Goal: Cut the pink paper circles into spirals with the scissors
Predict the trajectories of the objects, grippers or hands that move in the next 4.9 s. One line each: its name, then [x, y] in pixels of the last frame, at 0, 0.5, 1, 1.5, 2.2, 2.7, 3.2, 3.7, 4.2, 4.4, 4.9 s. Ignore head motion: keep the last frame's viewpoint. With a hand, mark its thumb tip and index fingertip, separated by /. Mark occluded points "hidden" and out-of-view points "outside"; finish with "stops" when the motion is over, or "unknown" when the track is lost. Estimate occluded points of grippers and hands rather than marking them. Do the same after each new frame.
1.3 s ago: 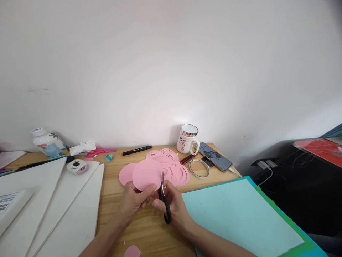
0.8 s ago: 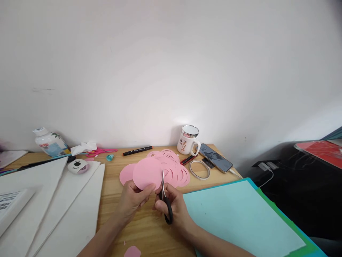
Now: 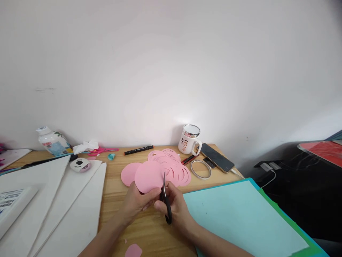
pink paper circle: [149, 177] [150, 175] [151, 172] [149, 176] [150, 174] [151, 175] [151, 174] [152, 171] [151, 176] stops
left hand: [161, 188]/[156, 195] [160, 188]/[150, 201] [158, 184]/[151, 199] [159, 185]/[148, 201] [156, 184]/[146, 197] [157, 185]/[147, 198] [156, 184]/[148, 195] [155, 180]/[147, 192] [157, 185]/[146, 197] [157, 185]/[147, 196] [156, 183]/[145, 194]
right hand: [154, 208]/[160, 197] [157, 203]/[161, 198] [156, 200]/[160, 196] [154, 206]/[162, 198] [154, 204]/[161, 196] [153, 206]/[160, 197] [156, 202]/[161, 194] [154, 204]/[161, 199] [154, 207]/[162, 197] [154, 206]/[161, 195] [155, 203]/[161, 196]

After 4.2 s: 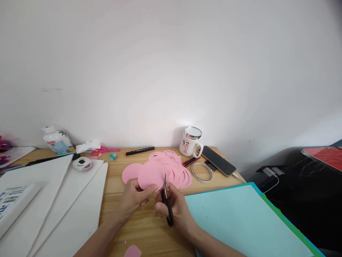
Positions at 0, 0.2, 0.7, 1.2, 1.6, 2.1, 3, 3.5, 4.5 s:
pink paper circle: [152, 176] [151, 175] [151, 174] [149, 176] [151, 177] [152, 177] [151, 172] [153, 177] [155, 169]
left hand: [158, 186]/[147, 197] [158, 185]/[147, 197] [157, 184]/[146, 194] [158, 184]/[148, 200] [159, 187]/[150, 198] [158, 187]/[150, 199] [156, 181]/[151, 192] [159, 186]/[151, 198] [155, 179]/[149, 190]

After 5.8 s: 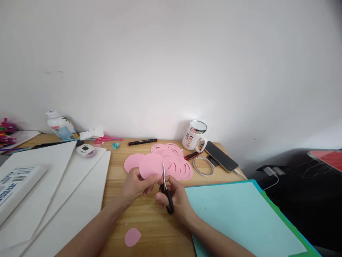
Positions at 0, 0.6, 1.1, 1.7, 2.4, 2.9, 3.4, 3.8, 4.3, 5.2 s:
black-handled scissors: [167, 191] [164, 199] [157, 199] [157, 196] [156, 193] [156, 192] [156, 191] [154, 192] [150, 192] [163, 184]
pink paper circle: [152, 167] [147, 169] [144, 168] [144, 168] [143, 168] [142, 167] [143, 166] [142, 166] [137, 162] [139, 162]
left hand: [161, 176]/[156, 184] [159, 179]/[155, 181] [155, 176]/[153, 178] [157, 178]/[155, 181] [156, 175]/[152, 180] [154, 173]/[150, 179] [154, 173]/[151, 178] [153, 171]/[151, 176] [149, 164]/[148, 176] [147, 162]/[149, 166]
right hand: [154, 197]/[160, 186] [159, 219]/[156, 190] [214, 157]/[218, 147] [210, 156]/[217, 145] [218, 150]/[223, 146] [225, 159]/[228, 156] unknown

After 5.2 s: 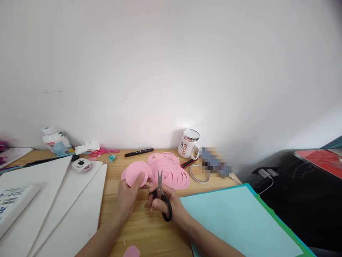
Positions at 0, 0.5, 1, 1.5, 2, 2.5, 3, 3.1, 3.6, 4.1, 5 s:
black-handled scissors: [161, 196] [172, 187] [173, 188] [170, 191] [161, 204] [161, 204] [161, 205] [161, 205] [162, 202] [161, 200] [161, 199]
pink paper circle: [138, 174] [149, 183] [150, 182] [144, 177] [140, 178] [142, 178] [140, 178] [142, 178] [146, 180] stops
left hand: [146, 174]/[148, 178] [155, 185]/[152, 181] [159, 186]/[157, 200] [154, 179]/[153, 188] [148, 179]/[145, 196] [150, 180]/[147, 199] [149, 179]/[146, 200] [150, 180]/[147, 200] [154, 183]/[147, 202] [154, 182]/[151, 200] [154, 181]/[151, 199]
right hand: [155, 204]/[152, 196] [160, 189]/[164, 185] [160, 189]/[164, 185] [157, 193]/[162, 188] [153, 217]/[151, 203] [154, 222]/[151, 206] [153, 226]/[150, 206] [153, 227]/[150, 208] [154, 217]/[153, 203] [152, 224]/[155, 198] [154, 211]/[154, 200]

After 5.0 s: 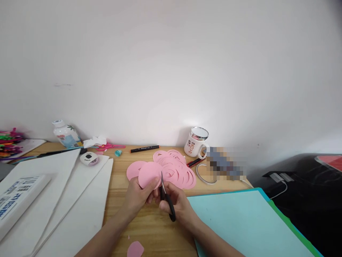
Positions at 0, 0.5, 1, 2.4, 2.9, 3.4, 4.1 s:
left hand: [159, 178]/[155, 196] [159, 180]/[156, 195] [159, 180]/[158, 193] [159, 180]/[153, 203] [162, 184]/[155, 198] [161, 183]/[152, 199] [162, 183]/[152, 196]

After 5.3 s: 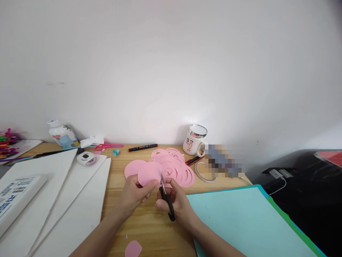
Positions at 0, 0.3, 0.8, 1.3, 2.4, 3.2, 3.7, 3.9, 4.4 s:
left hand: [158, 180]/[147, 196] [158, 181]/[145, 195] [157, 180]/[147, 193] [157, 182]/[146, 193] [157, 182]/[145, 191] [158, 180]/[149, 190] [159, 182]/[149, 192] [158, 181]/[148, 191] [157, 178]/[148, 188]
right hand: [154, 205]/[161, 188] [155, 205]/[162, 186] [155, 201]/[161, 189] [154, 206]/[160, 187] [157, 201]/[161, 186] [154, 202]/[161, 188] [157, 202]/[162, 185] [157, 202]/[162, 185] [157, 198]/[162, 185]

